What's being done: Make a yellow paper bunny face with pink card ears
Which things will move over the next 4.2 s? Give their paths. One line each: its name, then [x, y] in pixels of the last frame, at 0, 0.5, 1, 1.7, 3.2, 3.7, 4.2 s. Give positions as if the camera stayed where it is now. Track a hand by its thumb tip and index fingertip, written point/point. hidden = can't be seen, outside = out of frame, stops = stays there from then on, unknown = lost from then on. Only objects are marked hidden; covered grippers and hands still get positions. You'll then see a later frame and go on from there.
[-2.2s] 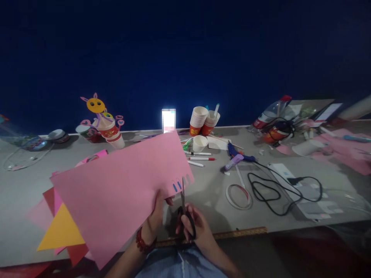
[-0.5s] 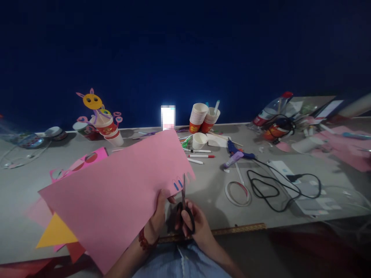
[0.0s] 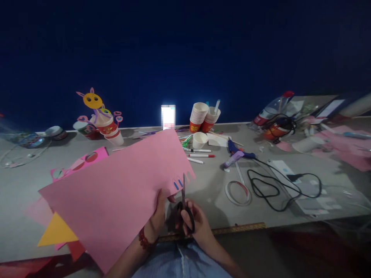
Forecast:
large pink card sheet: [118, 191] [118, 191] [119, 190] [124, 186] hidden [132, 180] [138, 177]
black-handled scissors: [184, 205] [184, 205] [184, 205] [186, 206] [189, 209] [190, 210] [192, 211]
right hand: [180, 211]/[181, 209] [178, 211]/[182, 210] [178, 211]/[183, 209] [180, 212]/[186, 212] [186, 214]/[191, 217] [186, 215]/[192, 218] [186, 218]/[198, 219]

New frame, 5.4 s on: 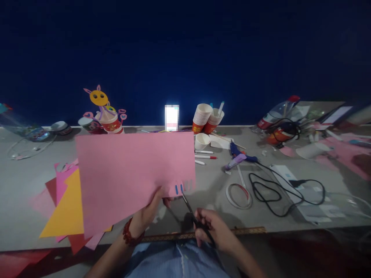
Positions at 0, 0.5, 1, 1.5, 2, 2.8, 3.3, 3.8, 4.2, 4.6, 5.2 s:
large pink card sheet: [133, 175] [136, 177] [137, 178] [138, 178] [139, 177] [129, 180] [126, 182] [126, 182] [123, 185] [122, 186] [122, 189]
left hand: [165, 185]/[170, 205] [168, 189]/[171, 210] [168, 189]/[172, 208] [168, 189]/[172, 209] [168, 189]/[172, 209] [168, 191]/[174, 210] stops
right hand: [190, 232]/[202, 227] [191, 227]/[201, 224] [190, 226]/[199, 224] [189, 226]/[199, 224] [188, 226]/[198, 224] [192, 226]/[191, 224] [192, 225]/[190, 224] [190, 224]/[190, 223] [190, 223]/[187, 222] [188, 222]/[188, 221] [186, 218]/[187, 219]

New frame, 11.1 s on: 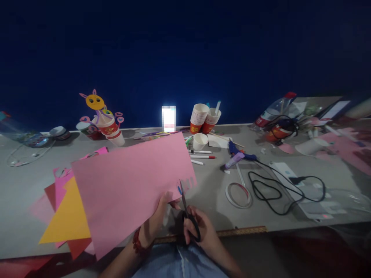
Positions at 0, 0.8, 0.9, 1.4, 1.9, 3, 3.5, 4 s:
large pink card sheet: hidden [135, 185] [135, 185] [139, 183] [142, 181] [137, 183] [131, 190] [133, 188]
black-handled scissors: [186, 212] [189, 214] [189, 213] [191, 215] [194, 217] [192, 219] stops
right hand: [183, 218]/[188, 223] [186, 219]/[191, 223] [186, 220]/[192, 223] [187, 221]/[192, 222] [189, 222]/[201, 224] [193, 231]/[196, 228] stops

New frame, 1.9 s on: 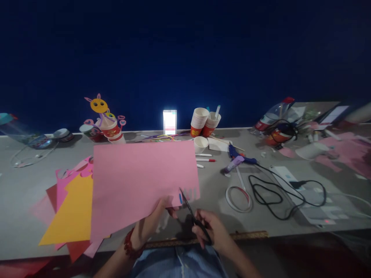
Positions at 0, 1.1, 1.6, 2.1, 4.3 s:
large pink card sheet: [143, 183] [138, 185] [132, 192] [134, 190] [131, 192]
right hand: [189, 225]/[201, 227] [193, 234]/[195, 231] [194, 233]/[194, 232] [194, 232]/[194, 231] [190, 231]/[193, 228]

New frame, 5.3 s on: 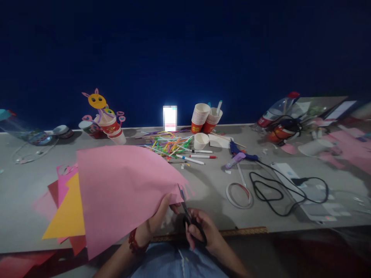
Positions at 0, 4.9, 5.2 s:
right hand: [190, 227]/[188, 227] [183, 217]/[177, 222] [182, 217]/[176, 221]

